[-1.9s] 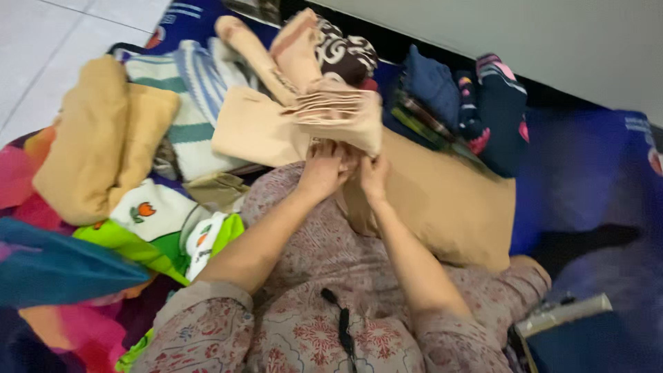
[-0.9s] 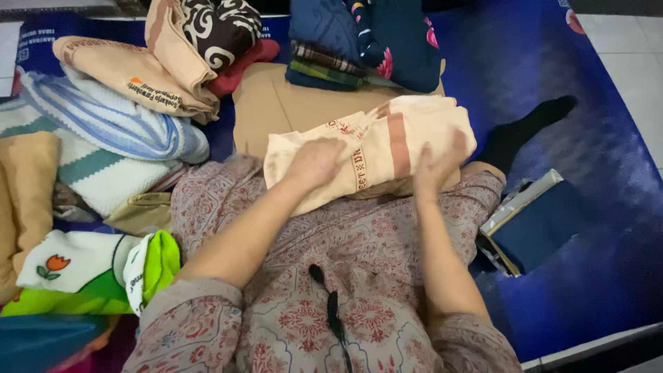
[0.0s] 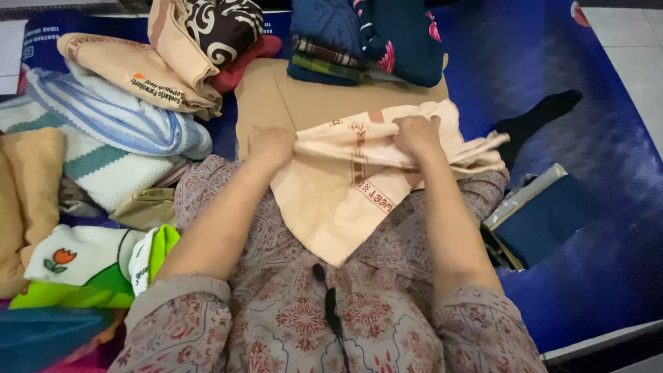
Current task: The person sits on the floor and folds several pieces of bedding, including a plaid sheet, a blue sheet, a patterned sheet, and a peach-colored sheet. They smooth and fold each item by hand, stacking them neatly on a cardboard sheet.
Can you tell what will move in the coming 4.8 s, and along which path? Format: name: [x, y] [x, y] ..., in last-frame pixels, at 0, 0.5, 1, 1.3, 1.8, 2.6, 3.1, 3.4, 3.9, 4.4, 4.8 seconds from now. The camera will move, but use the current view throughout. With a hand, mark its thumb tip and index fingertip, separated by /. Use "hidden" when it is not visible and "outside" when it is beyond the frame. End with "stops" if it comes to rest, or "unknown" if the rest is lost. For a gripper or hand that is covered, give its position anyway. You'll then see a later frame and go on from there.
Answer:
cream striped Sweet Dream cloth: [363, 166] [369, 158] [349, 146] [360, 138] [367, 149] [367, 140] [365, 136] [371, 131] [365, 123] [367, 140] [366, 129]
left hand: [286, 144]/[287, 144] [294, 123]/[259, 98] [263, 85]/[254, 70] [271, 102]/[256, 102] [276, 125]/[275, 118] [287, 156]/[277, 130] [274, 152]/[268, 116] [280, 178]/[300, 146] [273, 155]/[287, 142] [268, 132]/[265, 133] [265, 106]/[260, 108]
right hand: [400, 137]/[395, 126] [381, 150]/[396, 117] [443, 106]/[448, 97] [442, 118]/[491, 111] [451, 145]/[451, 132] [377, 159]/[400, 128] [368, 187]/[351, 171] [378, 157]/[373, 150] [426, 194]/[415, 179] [451, 157]/[453, 146] [435, 113]/[453, 95]

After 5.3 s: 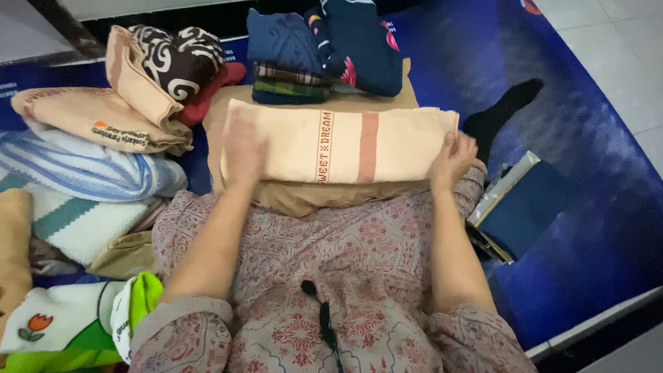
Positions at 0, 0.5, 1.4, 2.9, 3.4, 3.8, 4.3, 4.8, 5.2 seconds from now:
cream striped Sweet Dream cloth: [340, 145] [337, 146] [332, 152] [307, 130] [258, 140] [259, 144] [260, 149] stops
left hand: [267, 138]/[253, 113] [315, 147]/[313, 120] [278, 152]/[253, 126] [314, 122]/[327, 111] [172, 133]/[201, 122] [257, 134]/[250, 102] [238, 119]/[220, 107] [223, 111]/[219, 114] [222, 115]/[216, 113]
right hand: [450, 135]/[454, 135] [347, 144]/[350, 122] [367, 151]/[377, 122] [332, 162]/[333, 160] [259, 183]/[241, 155] [273, 148]/[272, 123] [269, 154]/[270, 124] [270, 157]/[270, 126] [266, 143]/[272, 115]

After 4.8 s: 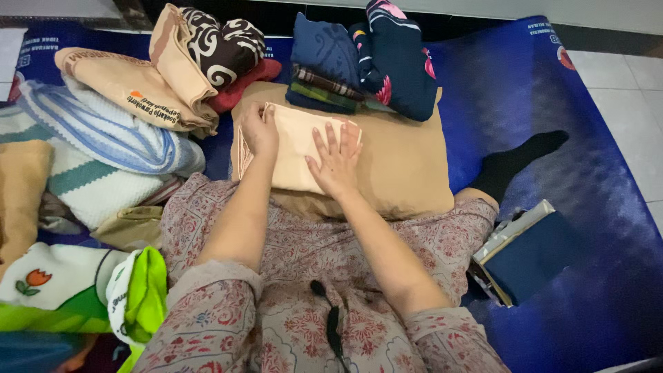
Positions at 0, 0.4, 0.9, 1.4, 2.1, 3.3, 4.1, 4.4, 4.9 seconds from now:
cream striped Sweet Dream cloth: [298, 148] [298, 151] [299, 158] [299, 178] [311, 37] [338, 33] [328, 38] stops
peach striped cloth with orange logo: [152, 80] [152, 80] [152, 80] [152, 80] [152, 80] [152, 80] [150, 80] [158, 74] [219, 97]
left hand: [271, 108]/[266, 110] [269, 111]/[264, 109] [269, 118]/[266, 113] [286, 123]/[282, 120] [287, 87]/[274, 68] [325, 64]/[313, 34] [174, 116]/[152, 108] [174, 110]/[160, 104] [169, 118]/[175, 116]
right hand: [308, 160]/[314, 131] [307, 146]/[317, 120] [309, 138]/[325, 131] [318, 173]/[315, 156] [356, 56]/[358, 39] [359, 51]/[373, 34] [179, 127]/[173, 104] [190, 113]/[190, 104] [316, 151]/[308, 138]

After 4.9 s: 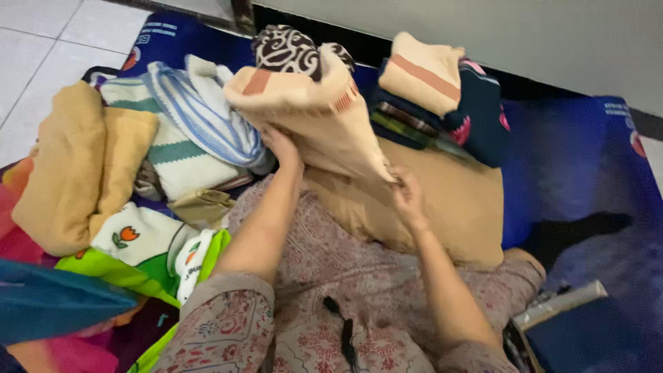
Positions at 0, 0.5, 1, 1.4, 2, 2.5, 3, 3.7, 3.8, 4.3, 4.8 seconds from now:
peach striped cloth with orange logo: [316, 114] [412, 201] [424, 200] [451, 221] [454, 222] [449, 228] [434, 227] [422, 202] [422, 202] [432, 208] [431, 209]
left hand: [266, 123]/[269, 121] [397, 248]/[389, 253] [395, 214]/[400, 184] [407, 216]/[417, 184] [390, 250]/[426, 226] [411, 224]/[419, 199] [397, 187]/[404, 166] [380, 156]/[383, 143] [379, 159]/[384, 145] [381, 183]/[398, 168] [388, 182]/[397, 181]
right hand: [395, 186]/[392, 172] [520, 225]/[521, 217] [436, 247]/[457, 228] [560, 306]/[598, 326] [455, 266]/[451, 234] [485, 234]/[491, 221] [493, 230]/[503, 211] [461, 200]/[472, 179] [458, 200]/[468, 175] [481, 234]/[479, 227] [479, 222]/[485, 189]

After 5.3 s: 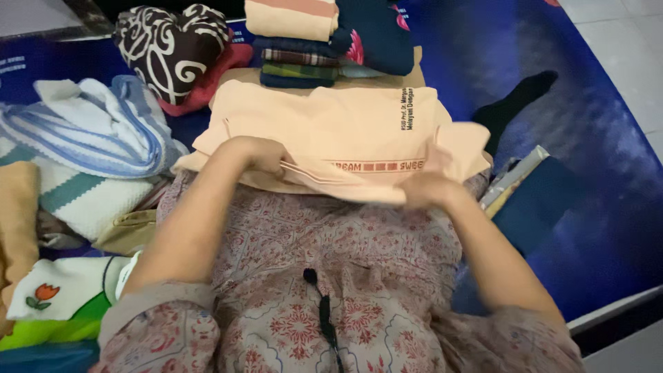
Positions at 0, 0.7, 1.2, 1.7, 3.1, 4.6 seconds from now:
peach striped cloth with orange logo: [331, 143] [342, 140] [338, 145] [347, 118] [331, 125] [333, 123]
left hand: [277, 178]/[298, 170] [293, 132]/[282, 129] [278, 117]/[276, 96] [268, 81]/[270, 62] [283, 170]/[286, 157] [311, 192]/[324, 151]
right hand: [403, 207]/[395, 192] [403, 157]/[406, 124] [406, 117]/[402, 93] [430, 88]/[435, 82] [420, 183]/[408, 165] [361, 190]/[361, 150]

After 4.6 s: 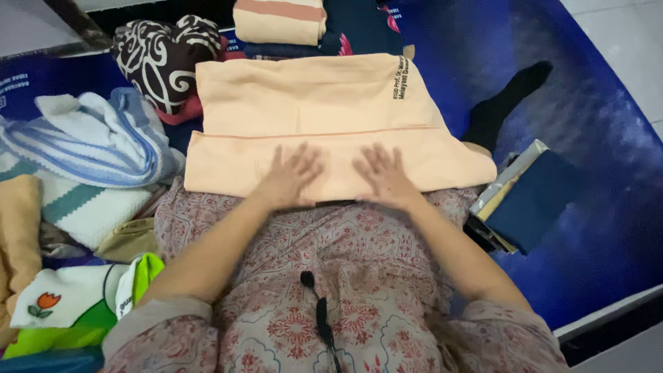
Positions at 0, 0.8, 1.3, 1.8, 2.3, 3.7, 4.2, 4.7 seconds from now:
peach striped cloth with orange logo: [326, 133] [324, 130] [325, 134] [328, 138] [333, 156] [329, 165] [322, 165] [344, 151]
left hand: [307, 203]/[319, 161] [286, 150]/[281, 113] [268, 80]/[272, 62] [266, 95]/[269, 86] [263, 175]/[289, 162] [373, 139]/[370, 122] [364, 137]/[358, 129] [324, 114]/[309, 107]
right hand: [358, 198]/[356, 158] [385, 127]/[396, 90] [368, 78]/[363, 49] [400, 90]/[394, 84] [409, 184]/[409, 177] [474, 135]/[489, 143] [461, 146]/[464, 149] [490, 137]/[510, 131]

